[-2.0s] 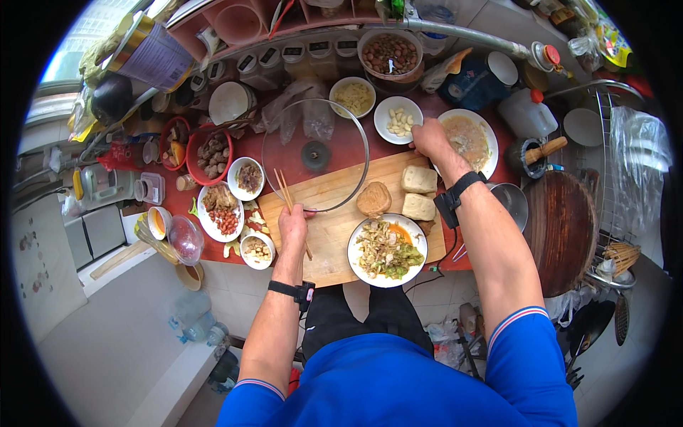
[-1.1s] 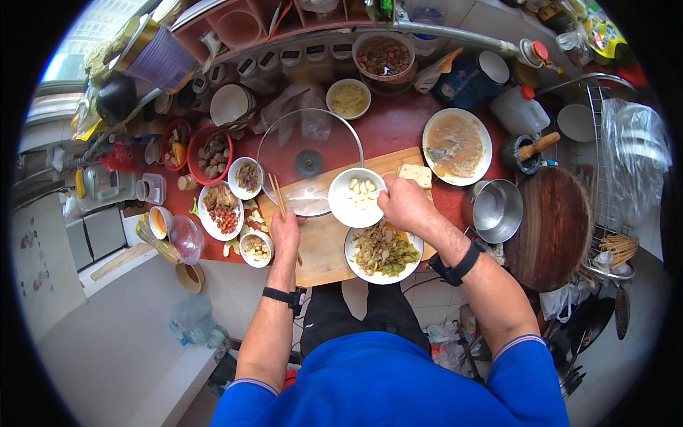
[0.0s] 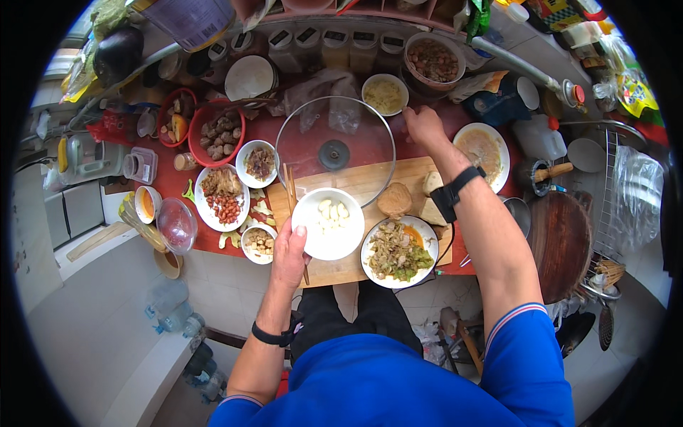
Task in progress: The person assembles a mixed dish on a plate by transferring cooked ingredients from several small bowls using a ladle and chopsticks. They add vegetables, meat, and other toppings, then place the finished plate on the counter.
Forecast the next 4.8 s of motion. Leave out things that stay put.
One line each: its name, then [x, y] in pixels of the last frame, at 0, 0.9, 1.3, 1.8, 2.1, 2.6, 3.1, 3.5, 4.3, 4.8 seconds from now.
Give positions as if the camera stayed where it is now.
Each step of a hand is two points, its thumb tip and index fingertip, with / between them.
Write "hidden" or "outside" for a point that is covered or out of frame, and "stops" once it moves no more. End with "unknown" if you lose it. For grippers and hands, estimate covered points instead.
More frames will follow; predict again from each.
pair of wooden chopsticks: [295, 219] [301, 224] [309, 226] [290, 238] [276, 249] [279, 254] [281, 265] [283, 273] [222, 287] [243, 291]
white bowl of garlic cloves: [328, 223] [329, 232] [333, 234] [316, 227] [304, 235] [305, 239] [313, 240] [319, 258] [252, 304] [266, 318]
white bowl of chopped pale yellow food: [384, 95] [412, 136] stops
round dark wooden chopping board: [558, 246] [558, 246] [558, 246] [558, 255] [552, 250] [542, 242] [550, 245] [550, 245] [557, 242] [557, 242]
left hand: [301, 225]/[309, 211] [308, 230]/[313, 217] [315, 233]/[319, 218] [298, 231]/[308, 221] [284, 245]/[297, 237] [288, 250]/[299, 247] [305, 263]/[306, 247] [290, 273]/[303, 261] [228, 303]/[242, 290] [246, 308]/[258, 296]
right hand: [403, 108]/[407, 119] [432, 144]/[430, 150] [441, 143]/[440, 150] [577, 276]/[590, 266] [564, 278]/[581, 274] [536, 273]/[546, 274] [560, 275]/[568, 272] [569, 278]/[580, 276] [293, 344]/[300, 319] [282, 325]/[283, 311]

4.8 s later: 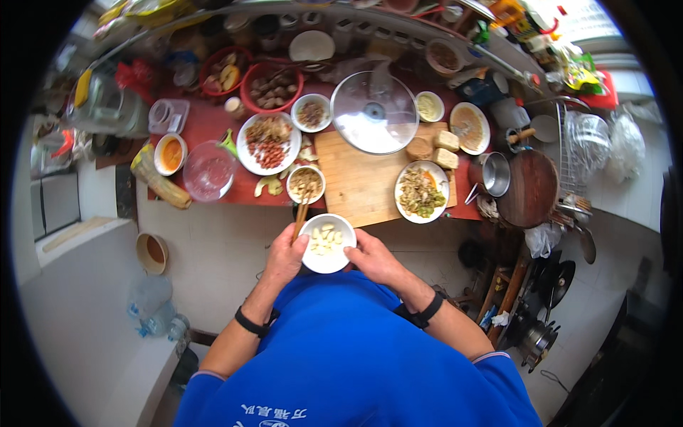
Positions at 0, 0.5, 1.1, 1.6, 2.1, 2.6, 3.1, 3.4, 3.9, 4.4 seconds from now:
pair of wooden chopsticks: [300, 219] [331, 199] [314, 195] [323, 216] [324, 213] [321, 218] [312, 210] [281, 219] [331, 226] [355, 172]
white bowl of garlic cloves: [326, 242] [355, 224] [471, 114] [448, 99] stops
left hand: [307, 233]/[311, 227] [335, 210]/[335, 209] [327, 213]/[326, 209] [335, 228]/[333, 224] [334, 228]/[334, 226] [331, 234]/[333, 230] [318, 224]/[322, 223] [280, 204]/[297, 204] [323, 201]/[348, 201] [299, 141]/[306, 148]
right hand: [343, 247]/[338, 238] [377, 230]/[369, 220] [470, 128]/[465, 127] [448, 116]/[450, 117] [458, 109]/[459, 108] [455, 102]/[459, 98] [478, 112]/[483, 107] [468, 183]/[466, 172] [334, 244]/[334, 224] [356, 170]/[351, 163]

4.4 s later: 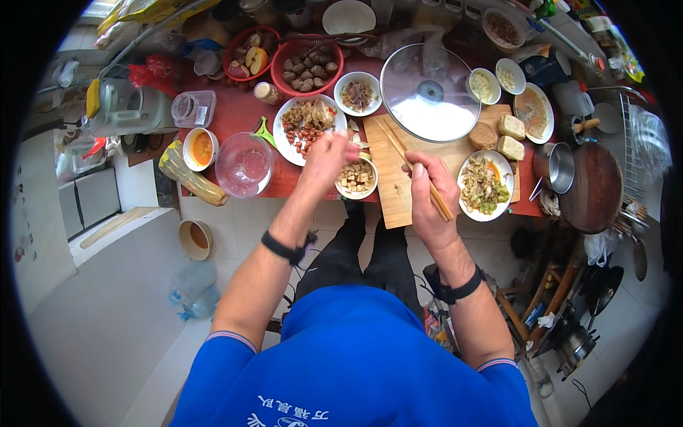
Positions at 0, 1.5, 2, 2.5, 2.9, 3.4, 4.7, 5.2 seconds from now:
pair of wooden chopsticks: [415, 171] [395, 140] [409, 175] [440, 179] [435, 197] [421, 185] [422, 187] [428, 186]
small white bowl of dark meat: [357, 94] [354, 109] [369, 136] [391, 153] stops
left hand: [344, 129]/[354, 135] [332, 112]/[320, 104] [346, 138]/[334, 130] [368, 151]/[358, 143] [370, 150]/[361, 142] [373, 134]/[366, 128] [317, 181]/[314, 174] [336, 201]/[333, 200]
right hand: [417, 169]/[410, 159] [395, 141]/[392, 133] [409, 174]/[406, 166] [440, 175]/[438, 167] [435, 198]/[434, 187] [421, 190]/[421, 178] [425, 190]/[424, 179] [431, 191]/[427, 181]

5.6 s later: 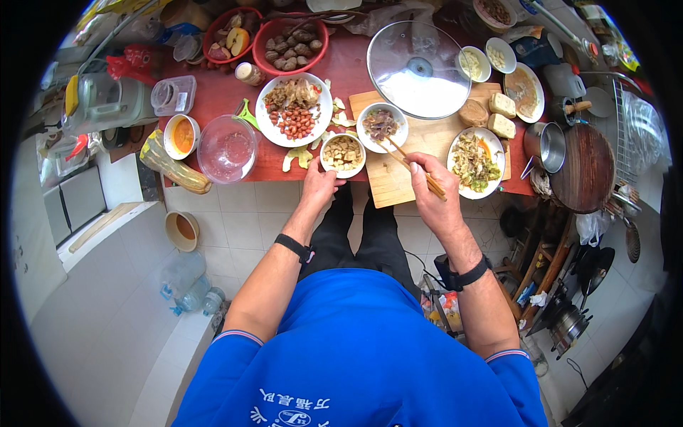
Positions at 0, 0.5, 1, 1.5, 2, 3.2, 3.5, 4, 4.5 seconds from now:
pair of wooden chopsticks: [410, 165] [404, 159] [410, 161] [407, 160] [424, 154] [399, 152] [418, 159] [410, 180] [400, 186]
small white bowl of diced food in brown sauce: [343, 155] [343, 165] [346, 163] [344, 160] [349, 141] [357, 92] [355, 89] [383, 128] [386, 146]
left hand: [333, 171]/[322, 157] [324, 175]/[314, 158] [327, 174]/[317, 160] [323, 177]/[312, 161] [323, 156]/[311, 145] [335, 109]/[324, 105] [332, 107]/[321, 101] [344, 138]/[330, 121] [351, 151]/[335, 133]
right hand: [414, 167]/[411, 158] [405, 164]/[406, 155] [412, 163]/[411, 155] [406, 160]/[405, 151] [428, 155]/[426, 150] [397, 153]/[396, 143] [418, 160]/[417, 149] [406, 175]/[403, 159] [400, 189]/[394, 173]

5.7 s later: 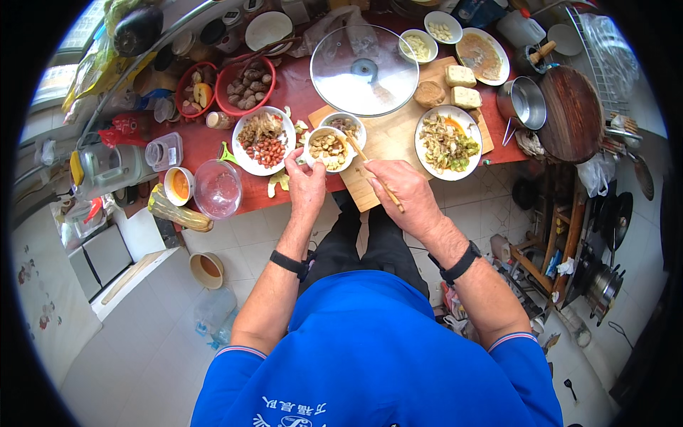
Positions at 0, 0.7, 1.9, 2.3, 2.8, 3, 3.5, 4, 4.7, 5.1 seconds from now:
pair of wooden chopsticks: [375, 172] [363, 184] [348, 182] [360, 176] [367, 180] [354, 179] [371, 176] [357, 177] [367, 174] [364, 181]
right hand: [374, 183]/[370, 167] [359, 183]/[353, 168] [351, 192]/[347, 178] [362, 186]/[357, 171] [369, 190]/[365, 175] [356, 188]/[352, 172] [374, 185]/[369, 170] [358, 183]/[353, 171] [369, 183]/[367, 171] [364, 187]/[361, 172]

